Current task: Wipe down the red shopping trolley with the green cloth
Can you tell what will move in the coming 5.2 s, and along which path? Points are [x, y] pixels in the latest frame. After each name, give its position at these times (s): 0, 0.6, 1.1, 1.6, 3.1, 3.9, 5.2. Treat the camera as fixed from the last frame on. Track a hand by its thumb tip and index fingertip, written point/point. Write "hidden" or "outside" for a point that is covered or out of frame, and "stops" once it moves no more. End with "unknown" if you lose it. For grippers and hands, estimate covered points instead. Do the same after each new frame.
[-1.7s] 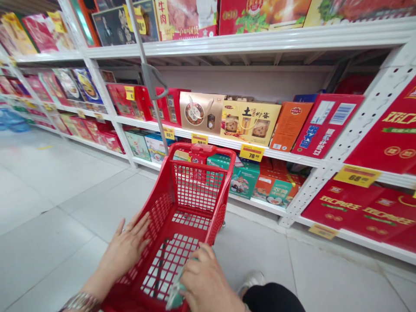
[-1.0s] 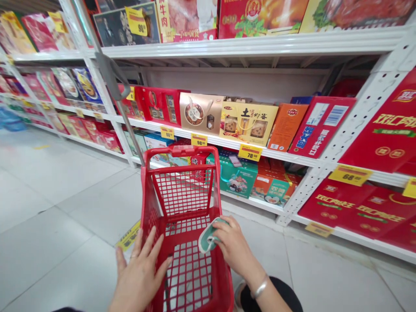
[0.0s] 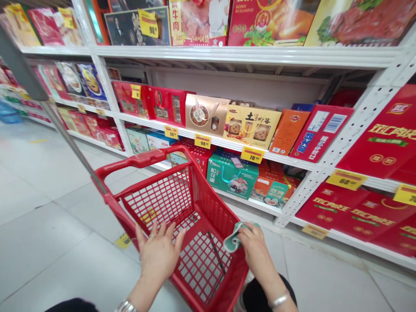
red shopping trolley: [187, 224] [177, 227] [180, 238] [188, 228] [182, 262] [171, 283] [180, 264]
green cloth: [235, 237] [218, 253] [181, 282] [229, 254] [210, 264] [178, 307] [163, 282]
left hand: [183, 231]/[174, 224] [176, 234]/[173, 223] [175, 239]/[169, 229] [172, 225]/[163, 223] [27, 264]/[78, 228] outside/[74, 271] [75, 281]/[102, 256]
right hand: [245, 239]/[233, 240] [224, 256]/[216, 257] outside/[180, 293] [230, 269]/[228, 258] [221, 270]/[207, 263] outside/[171, 298] outside/[150, 288]

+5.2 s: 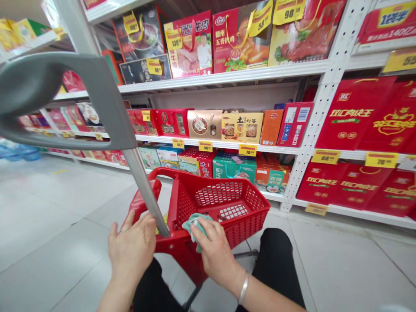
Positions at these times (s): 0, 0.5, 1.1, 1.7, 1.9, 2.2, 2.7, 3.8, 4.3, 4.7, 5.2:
red shopping trolley: [205, 217] [202, 216] [200, 214] [196, 212] [190, 206] [187, 208] [186, 215] [199, 212] [198, 213] [204, 206] [207, 205]
green cloth: [196, 227] [233, 213] [198, 227] [221, 207] [199, 219] [208, 207] [224, 196] [178, 235] [222, 219] [230, 209] [242, 215]
left hand: [149, 223]/[157, 216] [171, 228]/[168, 224] [181, 233]/[168, 225] [194, 235]/[176, 226] [199, 235]/[176, 229] [198, 243]/[174, 239] [194, 257]/[168, 249] [170, 224]/[157, 225] [177, 228]/[168, 220] [168, 217]/[169, 200] [170, 199]/[174, 190]
right hand: [206, 247]/[190, 228] [245, 225]/[230, 209] [209, 245]/[196, 237] [229, 220]/[217, 206] [211, 233]/[196, 218] [219, 216]/[205, 205] [228, 195]/[222, 193] [195, 237]/[180, 221] [231, 219]/[218, 209] [239, 212]/[226, 202] [250, 225]/[240, 208]

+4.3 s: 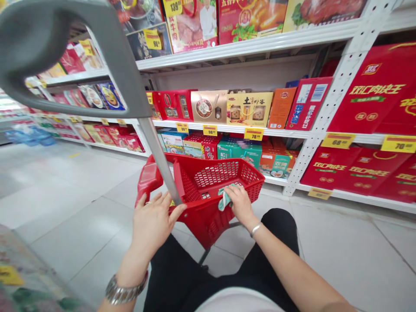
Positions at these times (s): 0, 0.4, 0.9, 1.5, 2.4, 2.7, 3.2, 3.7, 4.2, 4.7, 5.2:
red shopping trolley: [203, 192] [209, 186] [211, 185] [208, 186] [201, 181] [202, 179] [200, 179] [202, 183] [194, 197] [190, 198] [191, 194]
green cloth: [226, 198] [233, 189] [245, 195] [240, 228] [233, 198] [246, 185] [242, 173] [223, 185] [194, 212] [239, 191] [208, 190]
left hand: [183, 203]/[175, 197] [174, 193]/[175, 179] [176, 178]/[179, 170] [168, 185]/[173, 175] [158, 184]/[164, 175] [163, 185]/[168, 175] [163, 184]/[167, 175] [153, 178]/[154, 171] [166, 201]/[141, 185] [155, 197]/[147, 187] [159, 196]/[151, 185]
right hand: [233, 199]/[221, 189] [242, 193]/[230, 183] [252, 204]/[243, 189] [248, 234]/[235, 220] [226, 207]/[228, 191] [249, 191]/[241, 188] [234, 182]/[239, 167] [218, 191]/[217, 180] [194, 220]/[190, 199] [245, 199]/[237, 182] [213, 202]/[203, 187]

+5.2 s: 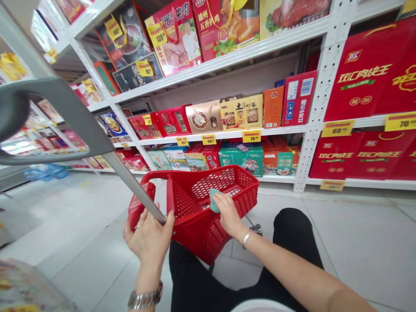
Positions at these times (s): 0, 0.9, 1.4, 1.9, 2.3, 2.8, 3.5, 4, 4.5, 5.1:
red shopping trolley: [198, 206] [196, 206] [196, 207] [197, 208] [195, 209] [197, 212] [198, 202] [203, 198] [199, 200] [198, 198]
green cloth: [214, 200] [249, 187] [251, 186] [235, 191] [217, 200] [217, 206] [247, 203] [220, 242] [222, 235] [234, 214]
left hand: [167, 213]/[158, 204] [160, 208]/[155, 201] [161, 209]/[155, 205] [161, 211]/[154, 207] [159, 211]/[155, 207] [154, 212]/[152, 206] [168, 201]/[141, 201] [209, 214]/[193, 204] [199, 224]/[185, 216] [200, 227]/[188, 214]
right hand: [222, 212]/[209, 197] [259, 194]/[247, 185] [262, 188]/[250, 184] [237, 202]/[229, 184] [226, 207]/[213, 191] [227, 211]/[212, 199] [255, 211]/[243, 197] [231, 252]/[218, 230] [233, 240]/[217, 230] [245, 220]/[231, 208]

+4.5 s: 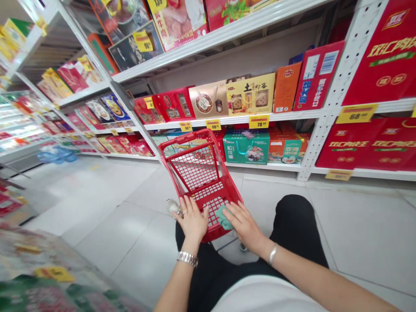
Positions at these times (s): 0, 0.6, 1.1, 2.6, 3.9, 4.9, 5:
red shopping trolley: [203, 184] [202, 182] [202, 183] [214, 179] [220, 180] [213, 178] [211, 179]
green cloth: [225, 217] [238, 199] [232, 210] [217, 192] [202, 199] [237, 166] [232, 173]
left hand: [203, 207]/[189, 198] [204, 209]/[192, 197] [202, 213]/[191, 197] [200, 198]/[192, 191] [186, 200]/[183, 193] [209, 176]/[206, 170] [212, 174]/[210, 168]
right hand: [236, 221]/[221, 212] [248, 204]/[235, 192] [243, 213]/[227, 202] [229, 193]/[212, 187] [213, 201]/[197, 198] [248, 171]/[232, 163] [244, 177]/[226, 169]

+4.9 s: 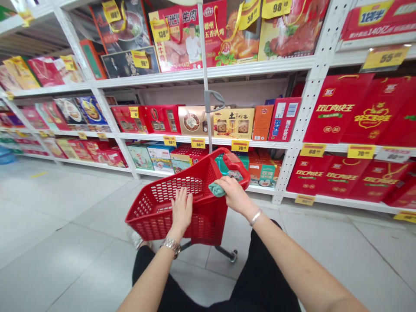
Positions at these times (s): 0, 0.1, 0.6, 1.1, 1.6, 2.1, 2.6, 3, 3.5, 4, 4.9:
red shopping trolley: [192, 199] [189, 200] [184, 204] [182, 205] [181, 203] [181, 211] [188, 213] [190, 212] [197, 205] [186, 197] [201, 204]
green cloth: [217, 188] [212, 196] [233, 189] [214, 204] [225, 165] [226, 175] [231, 189] [241, 204] [243, 199] [196, 226] [204, 206]
left hand: [188, 197]/[186, 189] [192, 195]/[191, 187] [174, 204]/[179, 197] [193, 201]/[191, 188] [192, 202]/[190, 190] [174, 213]/[178, 196] [151, 205]/[161, 193] [150, 199]/[154, 194] [156, 208]/[156, 190] [158, 198]/[159, 184] [154, 196]/[155, 185]
right hand: [228, 194]/[212, 185] [223, 200]/[207, 191] [241, 198]/[235, 177] [226, 206]/[213, 195] [229, 169]/[221, 162] [232, 179]/[223, 172] [239, 195]/[228, 183] [252, 208]/[242, 196] [250, 203]/[239, 191] [211, 230]/[191, 220] [212, 211]/[202, 199]

